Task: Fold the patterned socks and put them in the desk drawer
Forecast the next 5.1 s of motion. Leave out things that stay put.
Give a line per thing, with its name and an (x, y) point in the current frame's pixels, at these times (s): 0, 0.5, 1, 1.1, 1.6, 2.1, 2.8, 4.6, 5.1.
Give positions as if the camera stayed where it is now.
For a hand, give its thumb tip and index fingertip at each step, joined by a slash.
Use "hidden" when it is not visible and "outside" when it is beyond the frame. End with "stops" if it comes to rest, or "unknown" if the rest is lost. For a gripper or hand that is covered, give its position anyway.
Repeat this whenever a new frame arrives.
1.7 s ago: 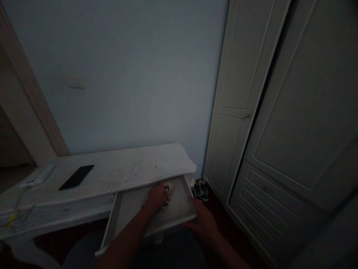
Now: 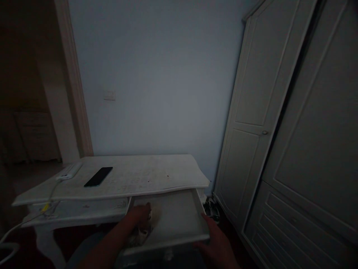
beige patterned cloth: (145, 226) (150, 231) (151, 232) (152, 229) (152, 228) (149, 219) (153, 225) hidden (142, 217)
left hand: (148, 225)/(150, 208) (147, 252)/(154, 231) (145, 248)/(154, 225) (144, 247)/(155, 223) (140, 246)/(153, 215) (144, 229)/(152, 205) (141, 238)/(146, 225) (143, 252)/(146, 241) (140, 249)/(146, 233)
right hand: (194, 242)/(199, 213) (195, 240)/(199, 213) (195, 240)/(199, 213) (195, 240)/(199, 214) (195, 242)/(199, 214) (196, 241)/(200, 214) (161, 229)/(161, 208) unknown

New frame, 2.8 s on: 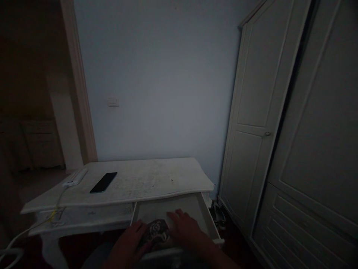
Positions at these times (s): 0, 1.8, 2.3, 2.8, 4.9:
beige patterned cloth: (158, 232) hidden (147, 224) (185, 223) (141, 251)
left hand: (147, 245)/(152, 232) (150, 260)/(152, 248) (146, 257)/(152, 240) (144, 256)/(151, 241) (128, 259)/(120, 258)

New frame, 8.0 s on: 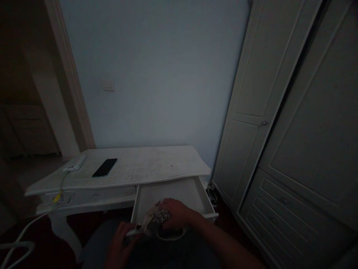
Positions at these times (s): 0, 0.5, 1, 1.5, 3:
beige patterned cloth: (157, 220) (169, 214) (157, 201) (175, 205) (145, 210)
left hand: (140, 232)/(138, 228) (140, 232)/(139, 228) (153, 233)/(155, 220) (159, 231)/(159, 227) (159, 232)/(161, 223)
right hand: (163, 230)/(158, 212) (169, 218)/(167, 217) (160, 198)/(156, 189) (176, 210)/(174, 202) (147, 217)/(147, 205)

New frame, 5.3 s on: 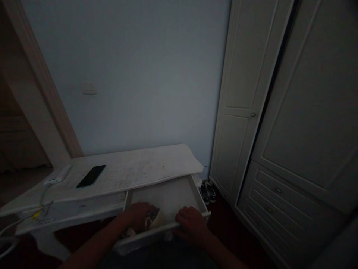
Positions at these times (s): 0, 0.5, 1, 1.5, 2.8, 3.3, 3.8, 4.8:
beige patterned cloth: (151, 221) (190, 203) (149, 204) (159, 217) (153, 217) (191, 203) (154, 202) (173, 212)
left hand: (146, 231)/(155, 213) (187, 208)/(192, 199) (148, 205)/(154, 187) (154, 231)/(163, 212) (149, 230)/(155, 211) (190, 207)/(192, 199) (156, 203)/(156, 192) (174, 223)/(177, 208)

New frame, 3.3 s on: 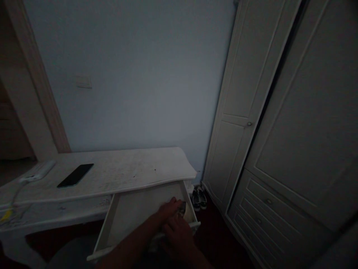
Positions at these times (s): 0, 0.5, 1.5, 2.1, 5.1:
beige patterned cloth: (181, 209) (142, 206) (161, 218) (169, 202) (155, 200)
left hand: (179, 214)/(182, 205) (144, 208)/(145, 196) (161, 231)/(166, 214) (162, 211)/(170, 193) unknown
right hand: (159, 244)/(161, 229) (160, 242)/(163, 232) (159, 244)/(161, 228) (155, 245)/(161, 230) (155, 207)/(157, 186)

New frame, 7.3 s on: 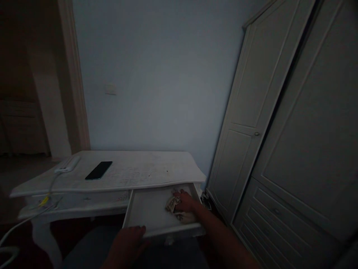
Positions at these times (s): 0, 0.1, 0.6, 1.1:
beige patterned cloth: (176, 207) (174, 209) (135, 216) (172, 202)
right hand: (175, 210)/(173, 195) (176, 217)/(171, 200) (136, 228)/(130, 216) (167, 201)/(166, 190)

